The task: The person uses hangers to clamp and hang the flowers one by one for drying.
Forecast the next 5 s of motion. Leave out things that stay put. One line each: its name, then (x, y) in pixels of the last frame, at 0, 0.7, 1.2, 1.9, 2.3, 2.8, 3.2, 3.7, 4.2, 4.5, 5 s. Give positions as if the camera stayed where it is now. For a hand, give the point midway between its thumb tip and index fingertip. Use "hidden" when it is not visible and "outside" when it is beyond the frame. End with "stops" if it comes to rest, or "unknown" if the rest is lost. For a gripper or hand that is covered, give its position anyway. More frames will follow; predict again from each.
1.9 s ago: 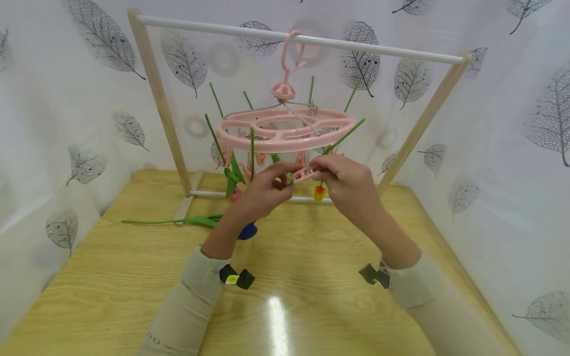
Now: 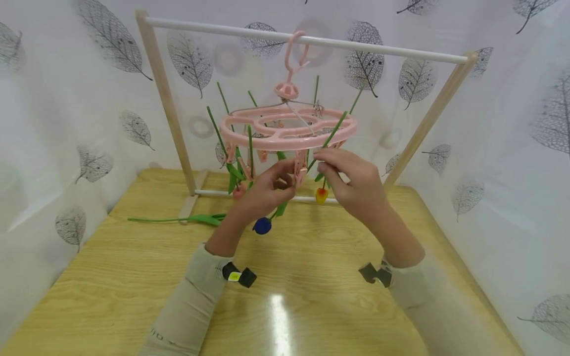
blue tulip: (297, 183) (304, 183) (309, 185) stops
pale yellow tulip: (193, 219) (193, 219) (193, 219) (193, 219) (199, 221) (201, 224) (202, 228) (222, 239) (257, 253) (281, 256) (311, 235)
left hand: (300, 175) (299, 177) (277, 194) (188, 211) (174, 216) (179, 227) (180, 234) (196, 244) (232, 255) (256, 257) (279, 240)
right hand: (316, 163) (342, 165) (361, 134) (345, 127) (344, 133) (343, 135) (340, 137) (336, 143) (336, 139) (337, 132) (375, 139)

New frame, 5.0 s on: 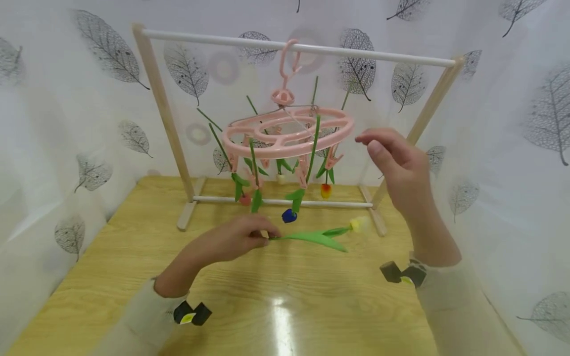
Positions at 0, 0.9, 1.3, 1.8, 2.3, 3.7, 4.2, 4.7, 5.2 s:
pale yellow tulip: (301, 236) (304, 218) (301, 220) (297, 218) (304, 204) (313, 209) (309, 211) (309, 215) (308, 216)
left hand: (274, 243) (285, 223) (286, 223) (268, 198) (237, 173) (309, 213) stops
right hand: (364, 141) (295, 218) (293, 219) (295, 218) (307, 212) (315, 196) (315, 194) (360, 145) (353, 114)

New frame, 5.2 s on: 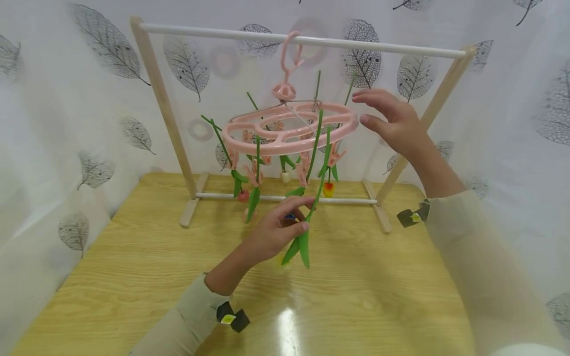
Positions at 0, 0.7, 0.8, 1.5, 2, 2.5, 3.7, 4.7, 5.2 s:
pink round clip hanger: (290, 127) (285, 130) (285, 131) (279, 129) (280, 129) (284, 130) (290, 128) (288, 131) (286, 130)
pale yellow tulip: (310, 216) (309, 217) (308, 218) (294, 206) (282, 200) (296, 211) (302, 227) (307, 202) (303, 192)
left hand: (313, 212) (313, 214) (312, 214) (296, 202) (284, 192) (300, 208) (310, 223) (316, 195) (312, 185)
right hand: (357, 109) (340, 136) (337, 140) (321, 151) (311, 145) (329, 137) (330, 159) (313, 171) (315, 169)

